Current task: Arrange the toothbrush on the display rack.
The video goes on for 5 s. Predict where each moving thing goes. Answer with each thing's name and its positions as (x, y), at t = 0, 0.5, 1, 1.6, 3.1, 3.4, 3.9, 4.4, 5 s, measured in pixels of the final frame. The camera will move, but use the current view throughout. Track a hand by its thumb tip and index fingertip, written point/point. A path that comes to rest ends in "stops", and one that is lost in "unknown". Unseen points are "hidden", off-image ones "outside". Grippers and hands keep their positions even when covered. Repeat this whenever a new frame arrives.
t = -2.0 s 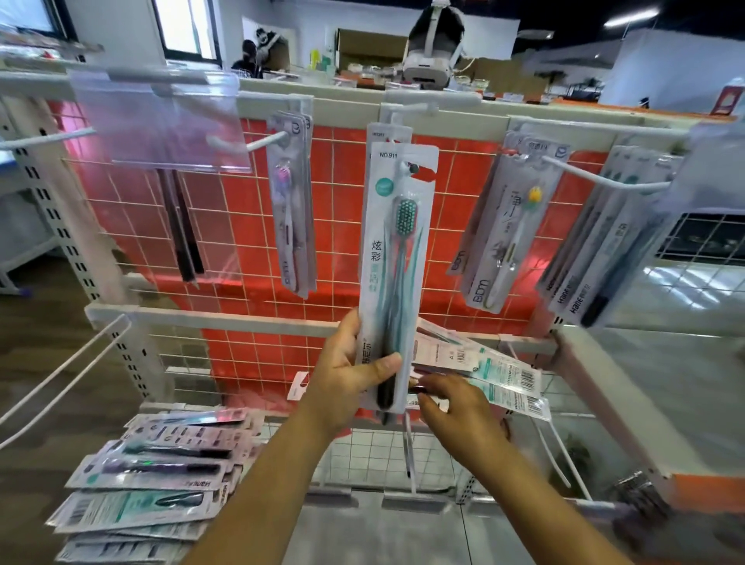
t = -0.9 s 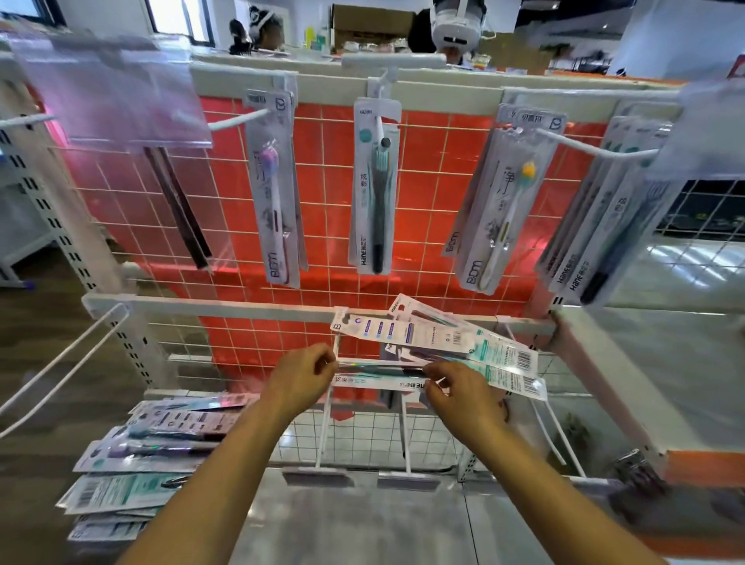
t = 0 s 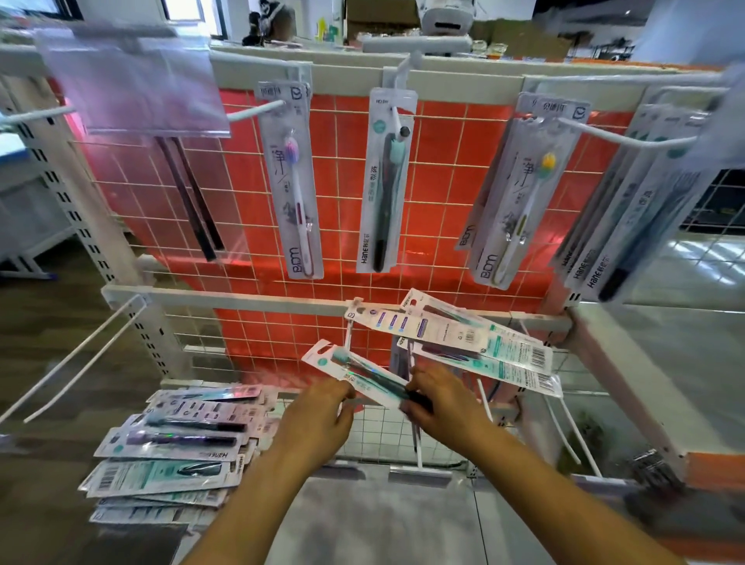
teal toothbrush pack: (369, 380) (382, 395) (385, 346) (370, 291) (388, 188) stops
white toothbrush pack with green-yellow bristles: (417, 327) (417, 327) (417, 327) (417, 327) (417, 327) (428, 326) (426, 327) (421, 332) (396, 374)
purple toothbrush pack: (484, 365) (484, 365) (484, 365) (484, 365) (484, 365) (484, 365) (484, 365) (528, 370) (550, 417)
left hand: (356, 392)/(360, 382) (359, 404)/(364, 383) (348, 403)/(350, 386) (341, 409)/(343, 391) (360, 400)/(362, 386) (379, 403)/(383, 384) (378, 425)/(380, 414) (378, 436)/(381, 428) (375, 420)/(380, 414)
right hand: (397, 401)/(402, 389) (401, 413)/(401, 363) (398, 389)/(406, 364) (377, 338)/(385, 316) (398, 318)/(416, 303) (452, 347)/(444, 339) (436, 365)/(434, 314) (446, 366)/(430, 330) (461, 415)/(423, 373)

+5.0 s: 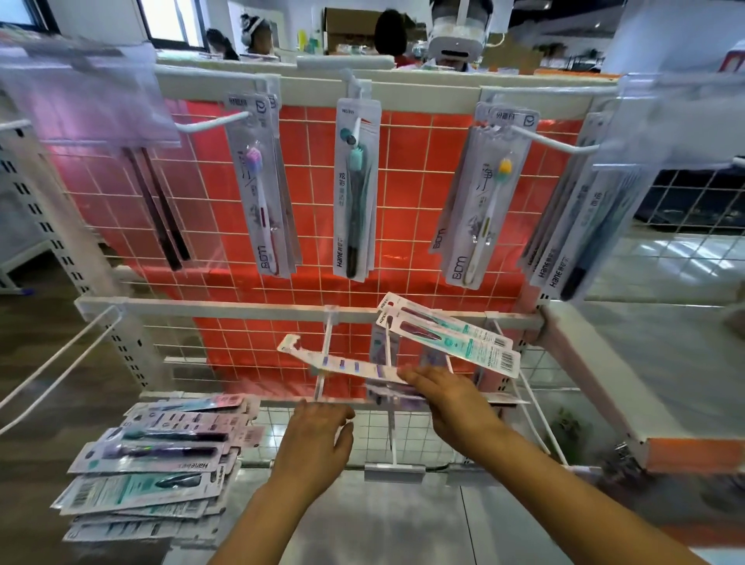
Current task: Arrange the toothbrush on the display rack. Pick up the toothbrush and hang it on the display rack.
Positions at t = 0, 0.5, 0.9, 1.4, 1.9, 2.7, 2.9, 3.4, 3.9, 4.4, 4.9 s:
white toothbrush pack with green-yellow bristles: (355, 368) (315, 382) (291, 337) (295, 384) (323, 374) (219, 387) (163, 407) outside (26, 440) (86, 450) outside
purple toothbrush pack: (484, 397) (381, 398) (382, 381) (405, 371) (424, 344) (200, 363) (39, 418) outside outside (91, 467) outside
left hand: (351, 420)/(356, 414) (381, 398)/(366, 351) (337, 380)/(341, 351) (330, 390)/(325, 372) (342, 385)/(343, 366) (281, 391)/(288, 370) (239, 395)/(253, 378) (144, 433)/(198, 398) (202, 409)/(221, 391) (231, 421)/(255, 403) (380, 504)/(395, 474)
right hand: (435, 412)/(397, 373) (404, 405)/(372, 378) (394, 396)/(384, 383) (421, 369)/(407, 348) (437, 348)/(420, 325) (353, 346)/(346, 326) (311, 365)/(308, 345) (265, 371)/(269, 355) (300, 370)/(291, 368) (320, 419)/(307, 393) (493, 547)/(464, 487)

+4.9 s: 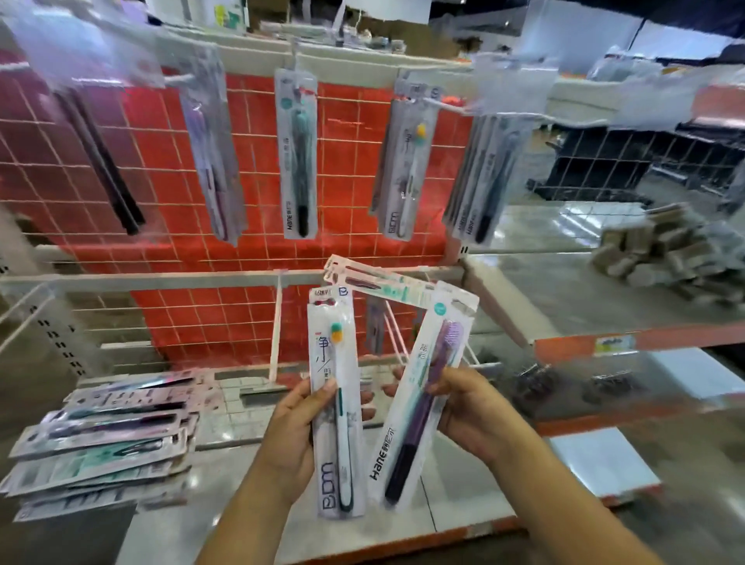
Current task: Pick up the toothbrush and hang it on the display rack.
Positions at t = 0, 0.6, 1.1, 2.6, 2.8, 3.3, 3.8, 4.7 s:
white toothbrush pack with green-yellow bristles: (336, 402) (480, 553) (395, 534) (315, 454) (307, 453) (310, 430) (314, 431) (360, 438)
purple toothbrush pack: (423, 396) (563, 534) (438, 519) (349, 450) (342, 439) (342, 383) (335, 348) (340, 345)
left hand: (338, 387)/(348, 368) (468, 528)/(480, 518) (392, 520)/(399, 510) (313, 438)/(320, 432) (305, 438)/(310, 431) (309, 420)/(312, 409) (312, 422)/(316, 409) (357, 424)/(358, 412)
right hand: (421, 398)/(400, 366) (556, 524)/(520, 479) (437, 501)/(427, 485) (349, 432)/(343, 424) (342, 420)/(336, 411) (345, 369)/(341, 365) (342, 335)/(335, 340) (358, 442)/(361, 419)

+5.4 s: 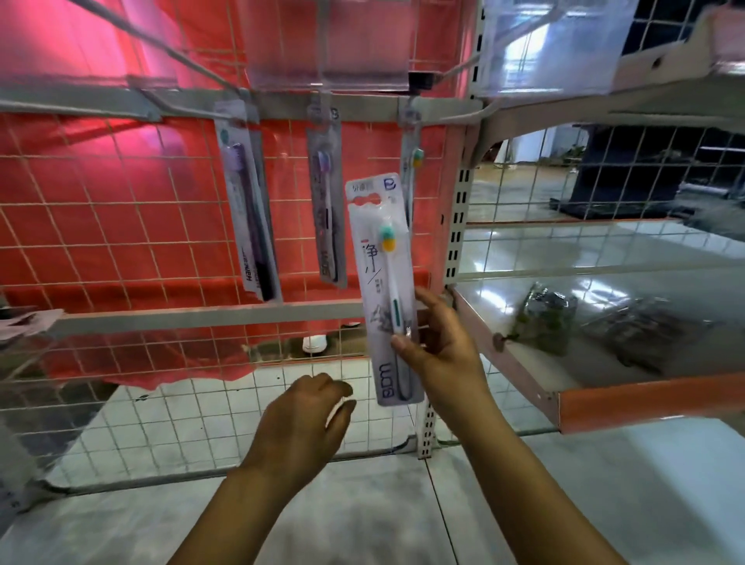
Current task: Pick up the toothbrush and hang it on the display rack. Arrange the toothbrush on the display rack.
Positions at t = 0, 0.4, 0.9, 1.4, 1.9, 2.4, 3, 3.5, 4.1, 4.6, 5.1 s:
white toothbrush pack with green-yellow bristles: (385, 290) (424, 228) (464, 230) (462, 222) (444, 221) (412, 200) (408, 195) (408, 195) hidden hidden hidden
left hand: (352, 405)/(353, 397) (345, 439)/(348, 413) (349, 397)/(356, 375) (334, 396)/(341, 372) (332, 399)/(339, 377) (315, 389)/(322, 365) (291, 428)/(297, 407) (335, 393)/(341, 371) unknown
right hand: (390, 333)/(406, 284) (425, 283)/(445, 233) (444, 283)/(468, 234) (434, 274)/(460, 223) (427, 269)/(460, 221) (415, 204)/(405, 209) (340, 366)/(344, 338) (337, 342)/(331, 322) unknown

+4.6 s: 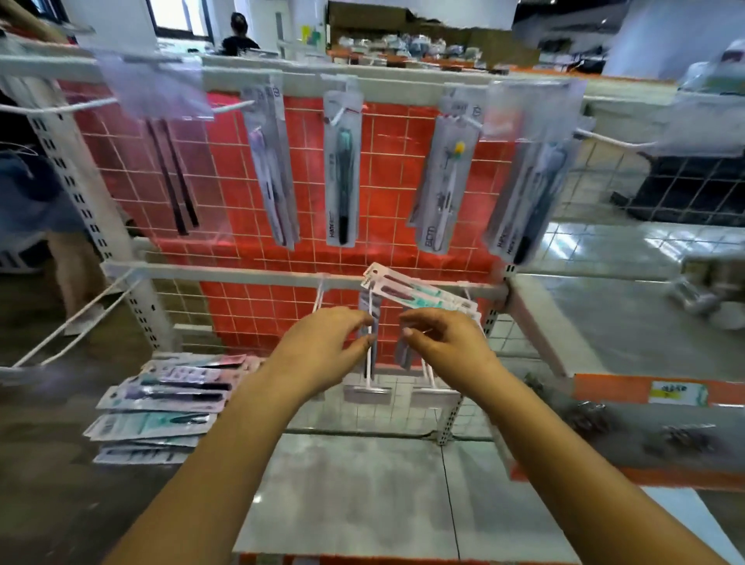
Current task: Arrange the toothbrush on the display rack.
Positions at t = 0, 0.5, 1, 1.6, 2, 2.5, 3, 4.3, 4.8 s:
purple toothbrush pack: (424, 299) (424, 299) (426, 304) (422, 314) (389, 315) (433, 277) (406, 272) (323, 314) (211, 341)
purple toothbrush pack: (421, 285) (421, 285) (420, 288) (415, 280) (411, 273) (404, 261) (375, 267) (157, 334) (54, 347)
left hand: (376, 330)/(378, 309) (355, 322)/(361, 318) (357, 322)/(359, 321) (359, 317)/(362, 316) (366, 319)/(371, 314) (407, 315)/(402, 279) (392, 315)/(386, 285) (197, 383)/(190, 357) (66, 401)/(90, 372)
right hand: (401, 325)/(392, 313) (407, 317)/(403, 295) (395, 324)/(405, 278) (412, 319)/(409, 290) (405, 317)/(400, 316) (397, 267)/(399, 246) (378, 297)/(379, 278) (303, 340)/(300, 328) (185, 366)/(187, 353)

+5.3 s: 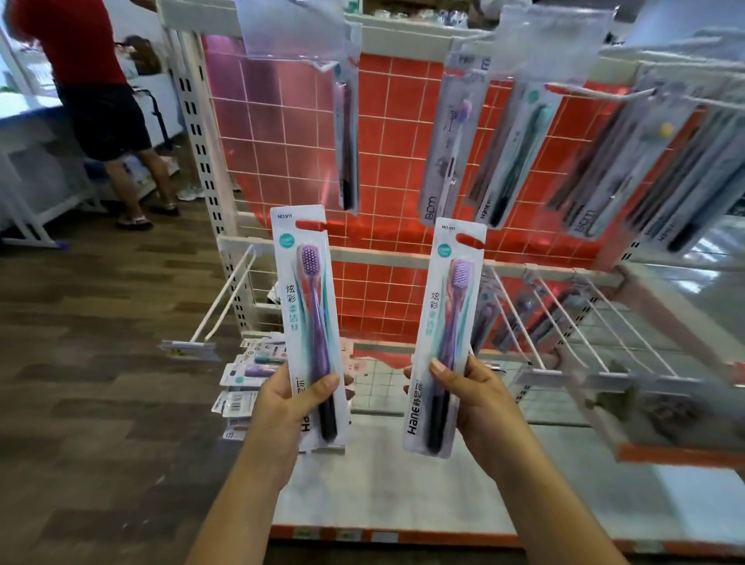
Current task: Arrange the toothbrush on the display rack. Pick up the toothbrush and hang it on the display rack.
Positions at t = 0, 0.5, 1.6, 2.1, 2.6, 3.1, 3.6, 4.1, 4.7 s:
purple toothbrush pack: (445, 338) (549, 407) (636, 516) (521, 463) (502, 449) (489, 417) (507, 375) (489, 341) (496, 344)
purple toothbrush pack: (310, 327) (421, 379) (548, 496) (489, 453) (468, 433) (460, 406) (456, 383) (464, 388) (470, 386)
left hand: (336, 380)/(334, 351) (443, 440)/(438, 406) (570, 535)/(565, 519) (499, 487)/(496, 470) (480, 467)/(476, 449) (473, 435)/(469, 416) (469, 412)/(463, 396) (476, 415)/(469, 400) (480, 414)/(476, 397)
right hand: (429, 364)/(420, 349) (511, 427)/(504, 408) (605, 534)/(599, 521) (507, 470)/(503, 459) (489, 456)/(485, 446) (479, 425)/(476, 414) (497, 384)/(496, 377) (483, 347)/(484, 342) (484, 385)/(487, 360)

